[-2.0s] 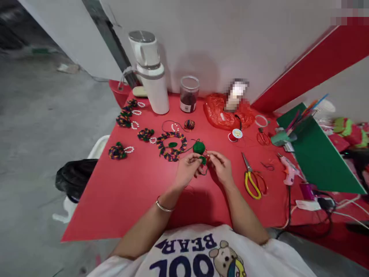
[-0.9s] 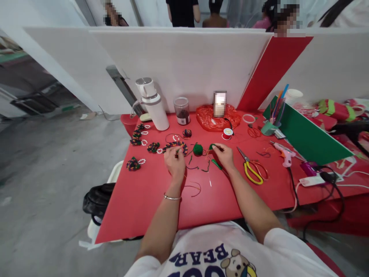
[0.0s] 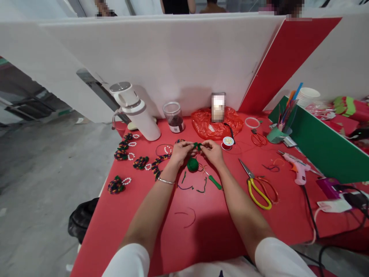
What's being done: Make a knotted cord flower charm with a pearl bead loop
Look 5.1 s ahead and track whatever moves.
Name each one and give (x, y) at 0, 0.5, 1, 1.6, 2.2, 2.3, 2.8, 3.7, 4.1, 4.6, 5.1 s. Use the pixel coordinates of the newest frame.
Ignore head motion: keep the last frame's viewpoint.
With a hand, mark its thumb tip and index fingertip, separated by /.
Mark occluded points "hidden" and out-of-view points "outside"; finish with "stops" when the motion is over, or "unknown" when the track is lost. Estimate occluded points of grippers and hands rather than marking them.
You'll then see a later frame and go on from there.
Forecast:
green-handled crochet hook: (214, 182) (214, 182) (214, 182) (214, 182) (214, 182) (214, 182) (214, 182) (214, 182) (214, 182) (223, 176) (224, 175)
left hand: (196, 145)/(194, 145) (195, 147)/(193, 151) (194, 148)/(194, 144) (199, 150)/(200, 149) (200, 148)/(200, 145) (198, 146)/(199, 147) (183, 134)/(183, 145) (183, 193)/(184, 195) (180, 193)/(182, 189) (186, 189)/(183, 182) (176, 189)/(177, 192)
right hand: (201, 146)/(202, 146) (203, 148)/(203, 149) (205, 150)/(200, 147) (204, 144)/(203, 146) (203, 145)/(202, 147) (204, 144)/(203, 147) (204, 146)/(203, 146) (208, 145)/(205, 145) (211, 172)/(208, 171) (224, 183)/(223, 177) (185, 181)/(183, 179)

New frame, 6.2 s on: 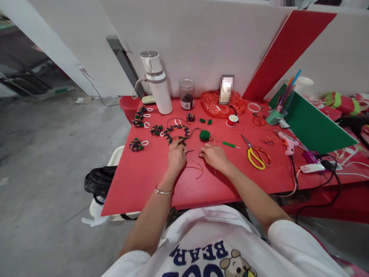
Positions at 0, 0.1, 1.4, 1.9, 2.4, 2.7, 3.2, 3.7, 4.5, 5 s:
left hand: (184, 149)/(186, 151) (184, 150)/(186, 152) (197, 137)/(198, 135) (196, 137)/(198, 137) (195, 136)/(197, 134) (194, 136)/(195, 133) (185, 133)/(185, 131) (184, 133)/(184, 132) (180, 133)/(179, 130) (176, 133)/(176, 131)
right hand: (201, 154)/(201, 154) (199, 154)/(200, 154) (248, 150)/(239, 159) unknown

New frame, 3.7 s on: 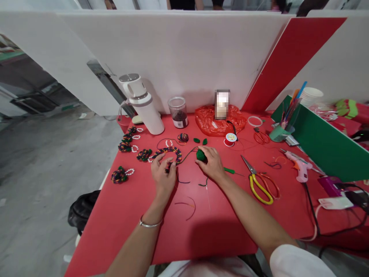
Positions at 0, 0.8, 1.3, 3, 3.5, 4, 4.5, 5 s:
green yarn ball: (201, 155) (199, 155) (199, 156) (206, 154) (206, 154) (205, 151) (215, 147) (215, 147)
multicolored knotted cord strip: (168, 156) (169, 156) (169, 157) (179, 163) (180, 163) (180, 163) (181, 164) (183, 168)
left hand: (173, 162)/(173, 159) (168, 161)/(167, 157) (163, 160)/(165, 158) (182, 167)/(184, 168) (186, 170)/(183, 166) (190, 173)/(187, 165) (191, 174)/(189, 168) (197, 180)/(196, 175)
right hand: (196, 161)/(197, 147) (196, 160)/(199, 145) (196, 162)/(197, 147) (190, 167)/(184, 160) (195, 165)/(190, 162) (206, 156)/(208, 144) (195, 171)/(188, 160) (199, 161)/(196, 160)

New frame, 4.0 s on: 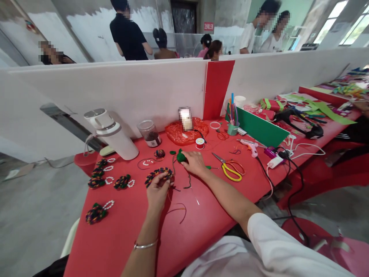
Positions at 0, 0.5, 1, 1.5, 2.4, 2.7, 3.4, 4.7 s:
green yarn ball: (181, 158) (188, 152) stops
multicolored knotted cord strip: (161, 176) (163, 177) (166, 179) (158, 179) (161, 180) (162, 179) (174, 180) (168, 166)
left hand: (172, 178)/(167, 174) (172, 178)/(170, 175) (179, 181)/(178, 179) unknown
right hand: (183, 162)/(182, 152) (177, 177)/(168, 170) (177, 166)/(175, 167) (171, 184)/(172, 183) (172, 178)/(174, 176) (173, 175)/(171, 170) (181, 164)/(179, 158) (193, 152)/(192, 153)

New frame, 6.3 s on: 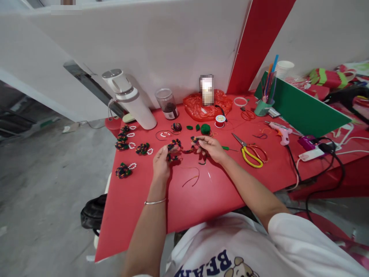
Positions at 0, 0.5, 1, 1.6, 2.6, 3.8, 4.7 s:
multicolored knotted cord strip: (179, 147) (187, 155) (188, 158) (189, 157) (186, 161) stops
left hand: (167, 146)/(171, 148) (189, 155)/(186, 149) (189, 155)/(185, 153) (190, 155)/(187, 151) (186, 152)/(186, 154) (187, 152)/(188, 153) (188, 153)/(189, 152)
right hand: (197, 141)/(195, 140) (191, 152)/(187, 151) (189, 153)/(188, 154) (190, 149)/(194, 153) (190, 152)/(188, 149) (190, 154)/(185, 151) (191, 151)/(190, 151)

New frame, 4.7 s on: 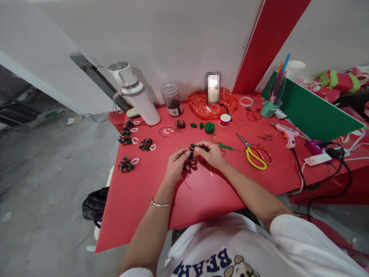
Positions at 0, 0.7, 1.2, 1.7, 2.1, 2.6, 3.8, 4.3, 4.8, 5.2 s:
left hand: (192, 151)/(192, 150) (191, 151)/(189, 151) (189, 151)/(188, 150) (189, 150)/(189, 150) (190, 149)/(189, 151) (190, 150)/(189, 150) (184, 154)/(190, 149) (187, 155)/(193, 151) (189, 152)/(187, 153) (191, 155)/(188, 152)

